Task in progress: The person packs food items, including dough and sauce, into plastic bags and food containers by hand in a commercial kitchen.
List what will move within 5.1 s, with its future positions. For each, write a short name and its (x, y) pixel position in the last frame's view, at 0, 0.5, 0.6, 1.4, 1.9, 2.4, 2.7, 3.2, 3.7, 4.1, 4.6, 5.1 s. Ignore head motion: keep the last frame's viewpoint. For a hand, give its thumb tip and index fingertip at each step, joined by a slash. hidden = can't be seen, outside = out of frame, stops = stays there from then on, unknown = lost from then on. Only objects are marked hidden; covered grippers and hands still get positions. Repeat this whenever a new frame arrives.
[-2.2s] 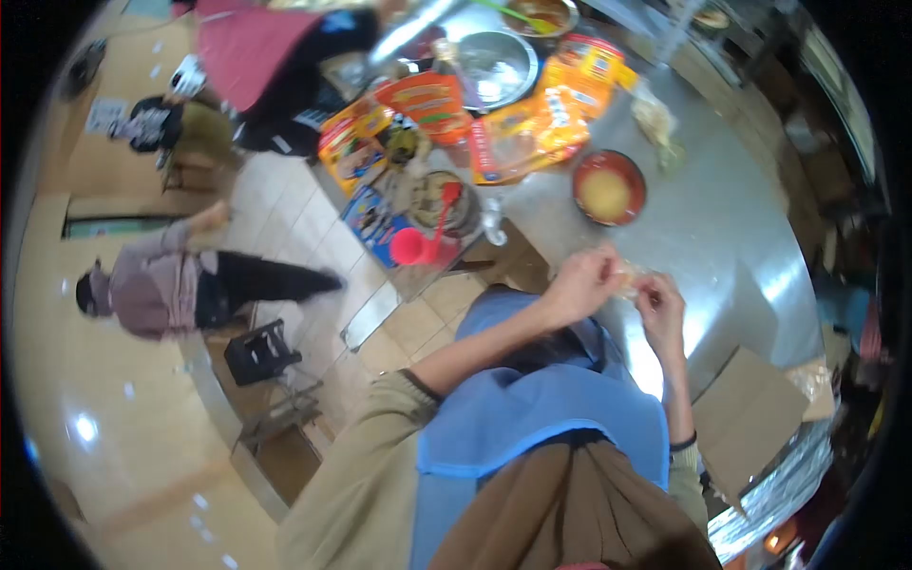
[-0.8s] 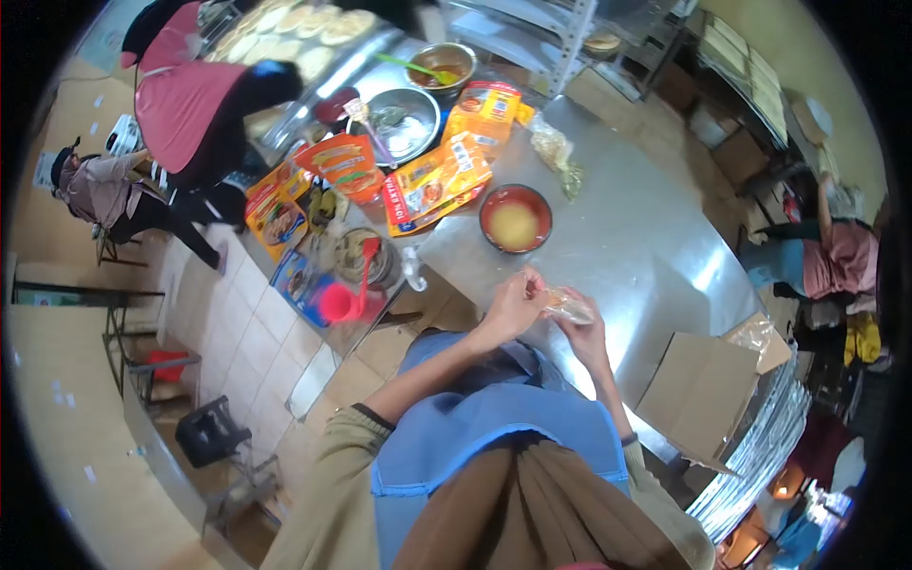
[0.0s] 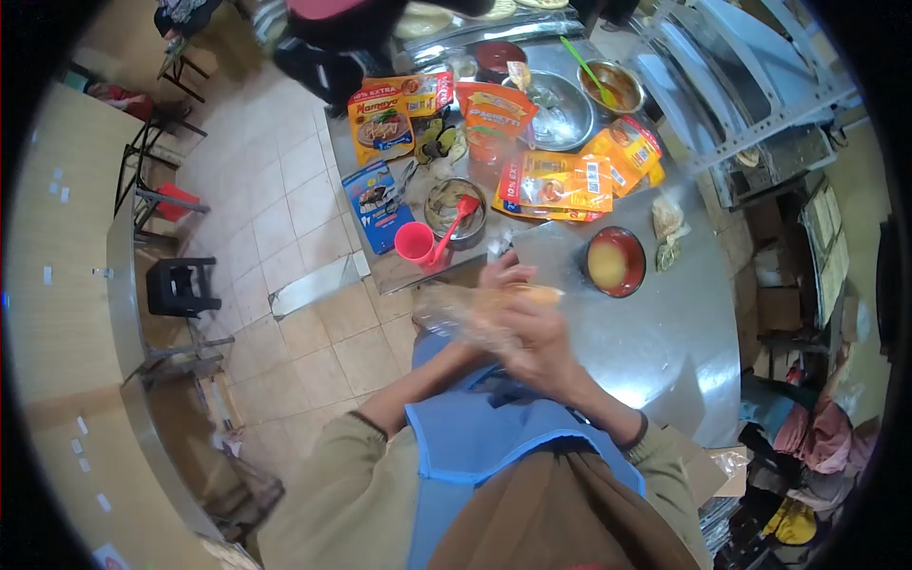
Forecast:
small plastic bag of orange sauce: (522, 298) (264, 316) (284, 330) (388, 326) (483, 320) (570, 417) (596, 410) (593, 470) (504, 335) (367, 341) (256, 244) (274, 277)
left hand: (529, 310)/(522, 265) (284, 318)/(273, 305) (279, 325)/(270, 312) (338, 326)/(337, 307) (481, 336)/(489, 310) (567, 380)/(567, 400) (589, 402)/(586, 405) (583, 468)/(600, 455) (493, 359)/(483, 357) (366, 349)/(380, 358) (252, 269)/(265, 270) (277, 296)/(278, 285)
right hand: (496, 337)/(481, 314) (218, 373)/(172, 372) (216, 377)/(183, 380) (307, 314)/(320, 323) (475, 342)/(467, 354) (549, 428)/(553, 418) (564, 440)/(562, 436) (595, 438)/(586, 424) (490, 358)/(490, 354) (372, 356)/(369, 349) (247, 279)/(250, 270) (281, 289)/(271, 270)

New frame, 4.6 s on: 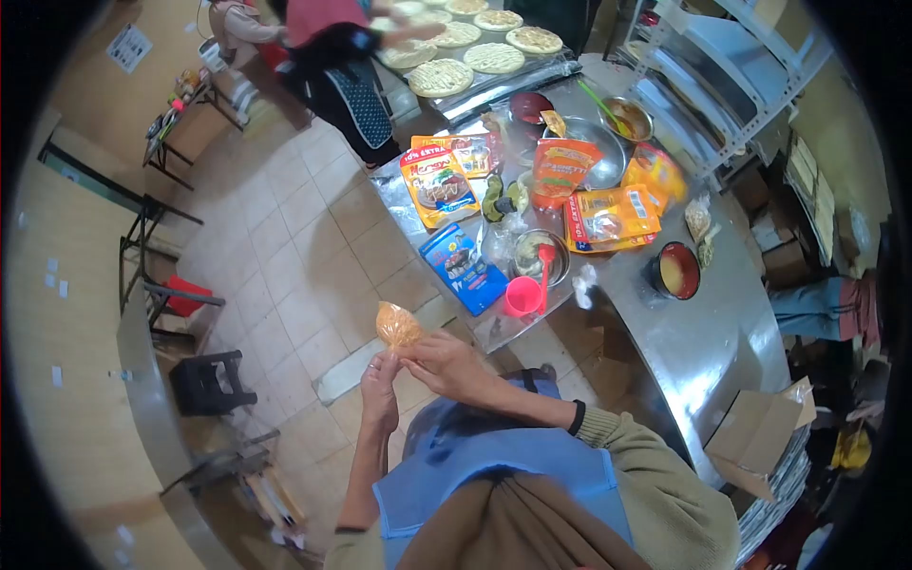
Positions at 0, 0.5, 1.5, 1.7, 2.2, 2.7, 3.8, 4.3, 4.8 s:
small plastic bag of orange sauce: (396, 325) (451, 354) (667, 359) (662, 359) (674, 360) (675, 367) (713, 327) (706, 277) (710, 278)
left hand: (391, 353)/(401, 352) (446, 374)/(440, 363) (681, 342)/(682, 337) (687, 334)/(687, 327) (687, 339)/(689, 326) (694, 335)/(691, 333) (723, 306)/(723, 303) (515, 232)/(514, 225) (480, 194)/(473, 185)
right hand: (406, 364)/(404, 354) (461, 364)/(446, 347) (687, 339)/(690, 336) (690, 334)/(692, 333) (690, 338)/(693, 337) (694, 346)/(695, 341) (729, 324)/(731, 317) (699, 236)/(697, 228) (521, 204)/(526, 207)

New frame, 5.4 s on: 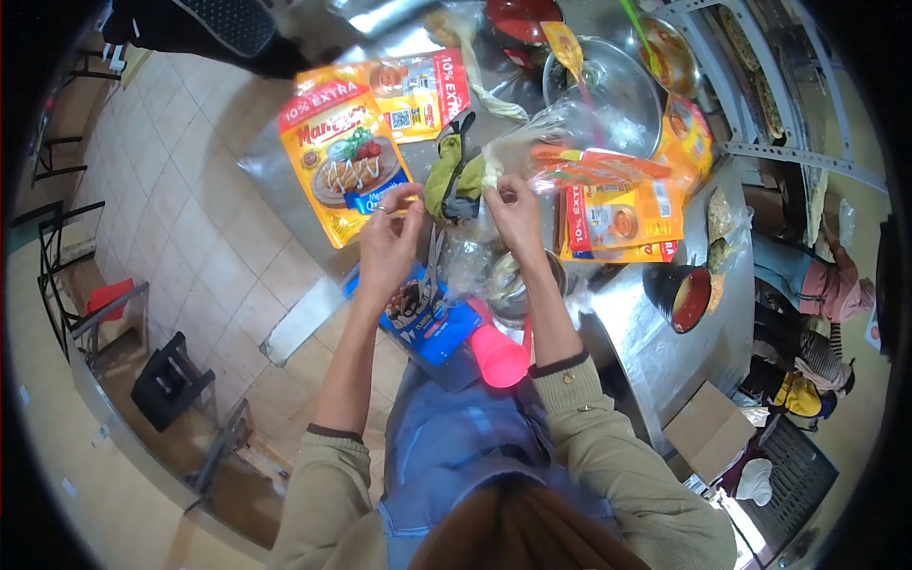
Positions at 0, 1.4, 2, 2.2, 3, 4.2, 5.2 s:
clear plastic bag with white sauce: (502, 157) (211, 352) outside (712, 499) (697, 415) (692, 413) (666, 371)
pink plastic cup: (497, 355) (497, 355) (600, 392) (670, 386) (674, 372) stops
left hand: (423, 203)/(421, 192) (227, 376)/(217, 329) outside (717, 522)/(724, 487) (697, 404)/(703, 389) (710, 402)/(705, 397) (661, 351)/(672, 356)
right hand: (488, 190)/(495, 191) (570, 353)/(565, 337) (634, 396)/(629, 381) (687, 394)/(686, 383) (718, 419)/(719, 408) (704, 412)/(701, 405) (694, 368)/(687, 363)

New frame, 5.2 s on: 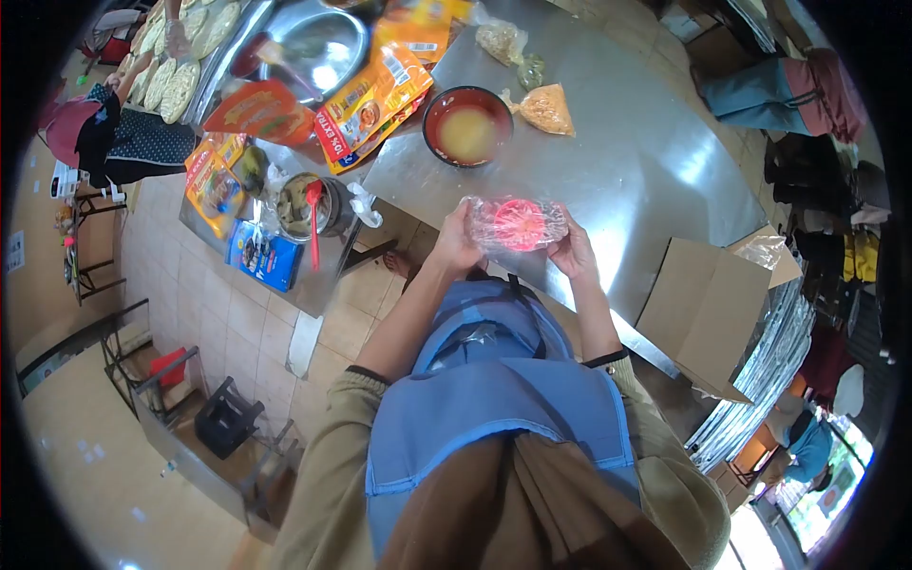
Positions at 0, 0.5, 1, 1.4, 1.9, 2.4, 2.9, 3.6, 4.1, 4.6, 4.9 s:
clear plastic bag with white sauce: (514, 224) (523, 215) (521, 204) stops
pink plastic cup: (519, 224) (532, 215) (518, 202) stops
small steel bowl: (311, 207) (311, 207) (311, 207) (311, 207) (311, 207) (309, 210) (315, 209) (298, 179) (271, 177) (292, 182) (333, 177)
red spatula: (314, 221) (314, 221) (314, 221) (314, 221) (314, 221) (317, 212) (327, 211) (320, 188) (281, 179) (312, 151) (340, 183)
left hand: (469, 199)/(497, 200) (474, 184)/(499, 184) (277, 240)/(292, 233) (206, 175)/(211, 168) (211, 184)/(222, 177) (296, 168)/(305, 175) (295, 183)/(305, 179) (270, 175)/(280, 173) (238, 179)/(253, 176) (243, 197)/(260, 177) (277, 195)/(288, 157)
right hand: (563, 204)/(548, 203) (562, 193)/(547, 188) (595, 213)/(584, 207) (528, 305)/(536, 297) (392, 266)/(395, 263) (312, 246)/(307, 220) (326, 232)/(322, 210) (271, 222)/(275, 212) (296, 194)/(279, 176) (317, 172)/(294, 151) (378, 200)/(353, 178)

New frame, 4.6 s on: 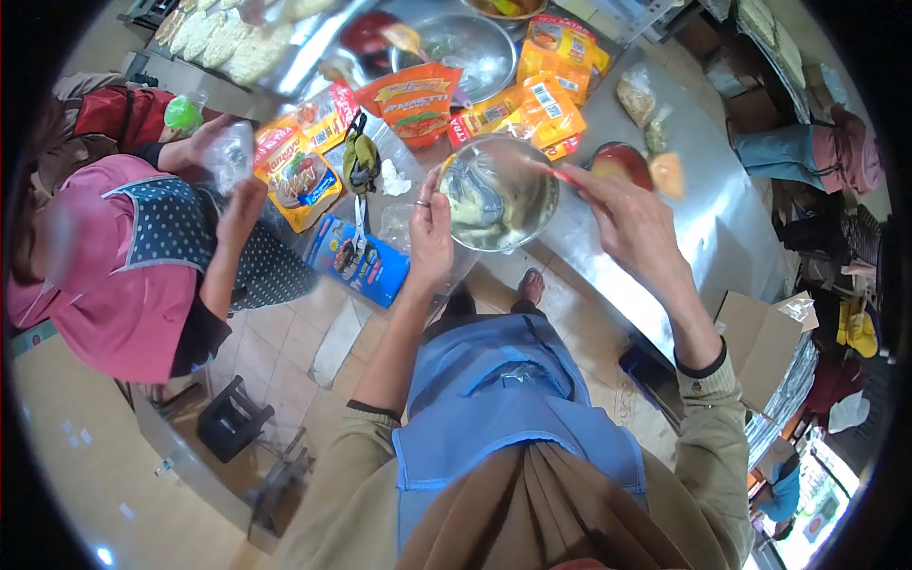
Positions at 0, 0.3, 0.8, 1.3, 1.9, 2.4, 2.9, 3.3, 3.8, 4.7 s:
small steel bowl: (496, 192) (614, 215) (708, 239) (708, 237) (713, 238) (701, 239) (673, 252) (671, 247) (677, 318) (678, 270)
red spatula: (553, 172) (605, 218) (696, 244) (721, 229) (702, 252) (677, 251) (627, 281) (615, 279) (710, 296) (646, 268)
left hand: (438, 191)/(439, 173) (572, 215)/(550, 172) (672, 231)/(653, 187) (677, 236)/(658, 191) (685, 233)/(666, 189) (679, 230)/(663, 194) (643, 242)/(638, 217) (639, 248)/(629, 221) (655, 286)/(655, 281) (655, 265)/(629, 227)
right hand: (595, 204)/(575, 173) (681, 255)/(668, 231) (762, 290)/(756, 270) (779, 296)/(777, 278) (773, 295)/(771, 278) (738, 293)/(731, 276) (676, 316)/(662, 312) (663, 311)/(645, 309) (743, 320)/(727, 317) (679, 300)/(682, 279)

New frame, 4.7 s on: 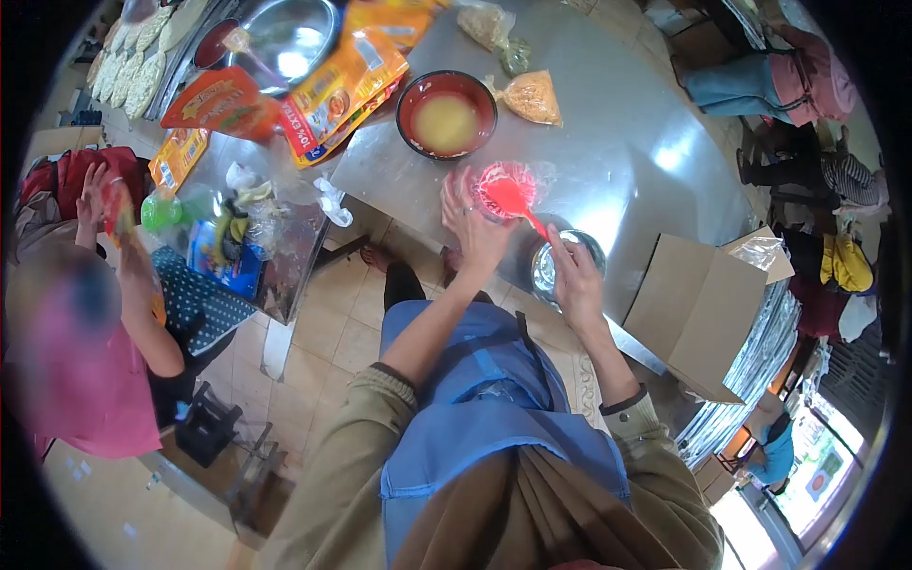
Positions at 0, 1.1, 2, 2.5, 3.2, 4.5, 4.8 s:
clear plastic bag with white sauce: (500, 191) (505, 196) (498, 245) hidden (113, 354) outside outside
pink plastic cup: (504, 191) (504, 191) (484, 185) (323, 207) (201, 151) (167, 185) (167, 185)
red spatula: (532, 218) (581, 220) (595, 228) stops
left hand: (522, 215)/(467, 172) (453, 194)/(457, 190) (533, 167)/(541, 153) (143, 427)/(165, 371) (153, 389)/(159, 374) (331, 317)/(347, 276) (387, 312)/(408, 251)
right hand: (558, 258)/(552, 229) (589, 245)/(592, 219) (486, 213)/(511, 187) (332, 243)/(338, 193) (207, 163)/(205, 126) (598, 282)/(588, 228) (661, 269)/(666, 192)

